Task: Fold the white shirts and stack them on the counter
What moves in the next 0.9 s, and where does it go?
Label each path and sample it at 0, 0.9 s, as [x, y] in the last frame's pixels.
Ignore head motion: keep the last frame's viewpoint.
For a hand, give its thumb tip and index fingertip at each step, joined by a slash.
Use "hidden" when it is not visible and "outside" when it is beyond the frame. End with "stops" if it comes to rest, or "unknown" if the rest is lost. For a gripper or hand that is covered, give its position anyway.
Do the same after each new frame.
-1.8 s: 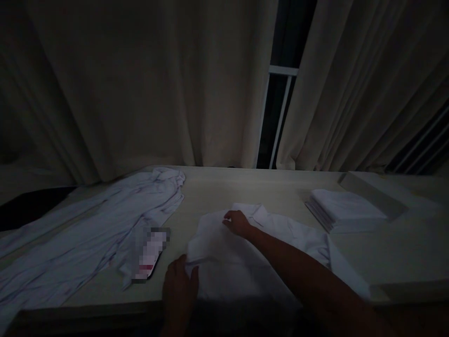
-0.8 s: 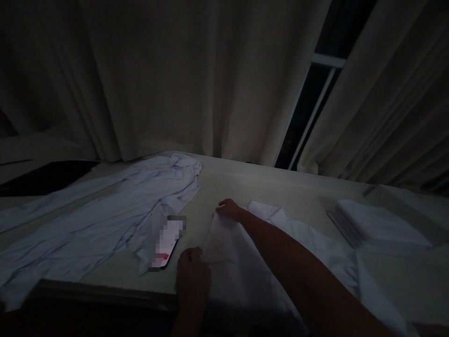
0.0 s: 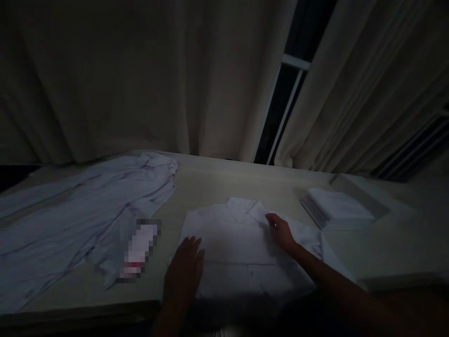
white collared shirt: [242, 256] [255, 245]
left hand: [202, 256]/[202, 241] [220, 225]/[214, 212]
right hand: [271, 222]/[265, 217] [273, 252]/[271, 234]

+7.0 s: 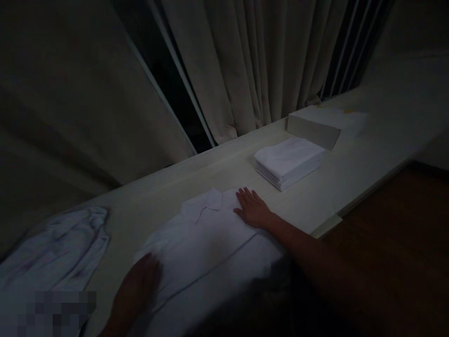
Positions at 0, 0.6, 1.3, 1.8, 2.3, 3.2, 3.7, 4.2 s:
white collared shirt: [214, 257] [201, 261] [203, 263] [210, 256] [207, 255] [224, 240] [220, 239] [206, 254]
left hand: [162, 266]/[157, 255] [137, 264]/[137, 267] [163, 277]/[160, 259] unknown
right hand: [236, 210]/[237, 194] [232, 212]/[236, 196] [224, 237]/[225, 216] [248, 187]/[252, 188] [246, 183]/[251, 182] [255, 186]/[254, 181] [254, 185]/[248, 181] [269, 218]/[261, 207]

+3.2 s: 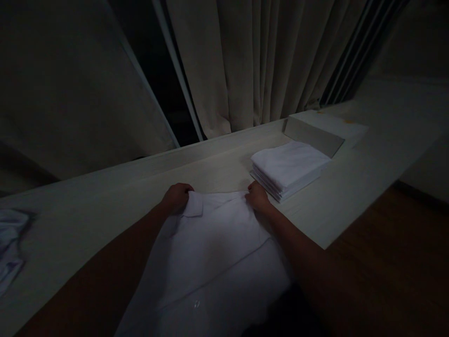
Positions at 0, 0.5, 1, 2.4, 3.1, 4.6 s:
white collared shirt: [207, 267] [203, 271] [180, 300] [182, 327] [178, 322] [172, 335]
left hand: [188, 193]/[193, 193] [182, 187]/[185, 183] [151, 309]/[147, 276] outside outside outside
right hand: [250, 195]/[249, 189] [252, 195]/[244, 189] [270, 242]/[261, 225] [288, 251]/[285, 236] [278, 253]/[274, 243] [269, 248]/[266, 233]

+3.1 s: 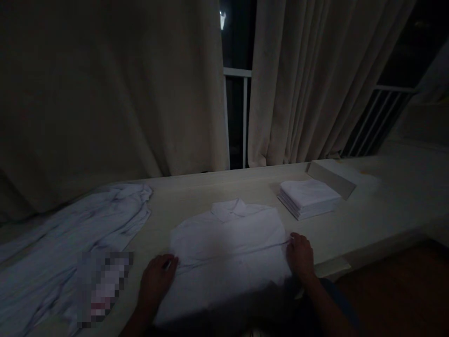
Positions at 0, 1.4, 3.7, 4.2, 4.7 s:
left hand: [176, 260]/[174, 260] [158, 261]/[163, 260] unknown
right hand: [292, 243]/[290, 238] [286, 240]/[284, 232] [285, 230]/[285, 229] [281, 228]/[284, 227] [270, 220]/[273, 213]

